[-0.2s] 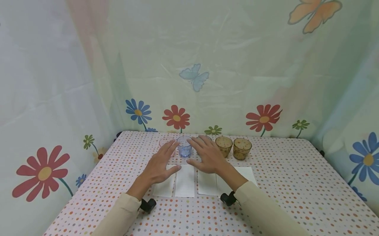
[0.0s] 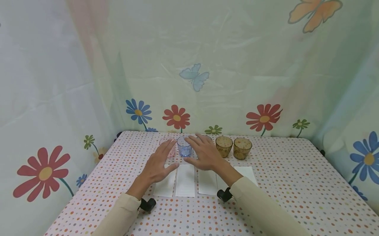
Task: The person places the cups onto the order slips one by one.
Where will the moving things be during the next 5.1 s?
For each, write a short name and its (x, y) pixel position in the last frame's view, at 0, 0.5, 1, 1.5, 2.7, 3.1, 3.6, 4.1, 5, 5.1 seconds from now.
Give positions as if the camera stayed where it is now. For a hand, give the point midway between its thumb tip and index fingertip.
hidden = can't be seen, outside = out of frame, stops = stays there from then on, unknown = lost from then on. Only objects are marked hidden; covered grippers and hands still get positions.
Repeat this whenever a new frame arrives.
left hand: (185, 152) (176, 146) (170, 142) (165, 139) (164, 136) (165, 137) (167, 136) (165, 135) (163, 139) (163, 140)
right hand: (193, 148) (184, 145) (182, 144) (177, 143) (174, 143) (174, 143) (174, 142) (173, 140) (172, 145) (172, 146)

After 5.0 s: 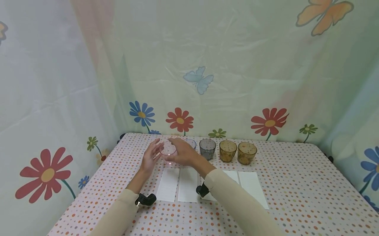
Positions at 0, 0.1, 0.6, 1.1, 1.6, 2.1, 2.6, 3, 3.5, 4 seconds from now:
pink translucent cup: (169, 151) (169, 152) (170, 161) (168, 169) (167, 173) stops
left hand: (165, 142) (165, 143) (168, 146) (167, 150) (166, 151) (168, 154) (173, 161) (175, 165) (178, 167) (179, 169)
right hand: (175, 148) (175, 149) (177, 156) (176, 164) (176, 169) (175, 171) (178, 170) (183, 166) (189, 158) (188, 153)

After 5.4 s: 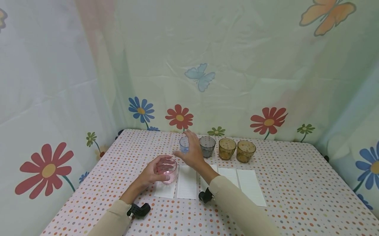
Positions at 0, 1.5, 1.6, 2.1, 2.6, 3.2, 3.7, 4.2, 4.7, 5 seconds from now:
blue translucent cup: (185, 146) (185, 145) (185, 145) (186, 145) (186, 144) (189, 145) (189, 147) (190, 150) (192, 152) (193, 152)
right hand: (187, 141) (194, 142) (194, 142) (194, 143) (195, 142) (197, 142) (197, 144) (198, 147) stops

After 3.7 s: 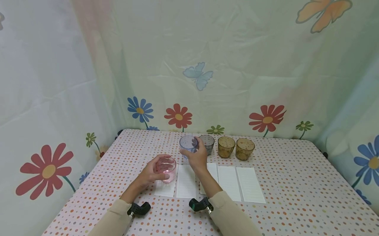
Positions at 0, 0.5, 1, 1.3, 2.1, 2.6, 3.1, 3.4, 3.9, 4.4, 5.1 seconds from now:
blue translucent cup: (188, 146) (189, 149) (191, 151) (192, 151) (189, 159) (187, 164) (187, 168) stops
right hand: (196, 143) (198, 146) (199, 147) (200, 147) (196, 156) (195, 162) (195, 166) (195, 167) (195, 168) (198, 163) (209, 152)

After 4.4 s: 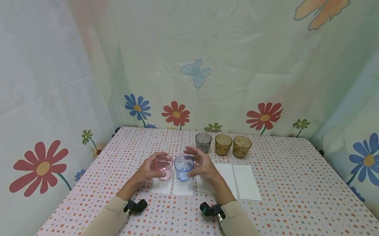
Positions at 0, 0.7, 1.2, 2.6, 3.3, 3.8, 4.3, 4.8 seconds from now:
right hand: (195, 161) (206, 150) (211, 143) (213, 141) (211, 139) stops

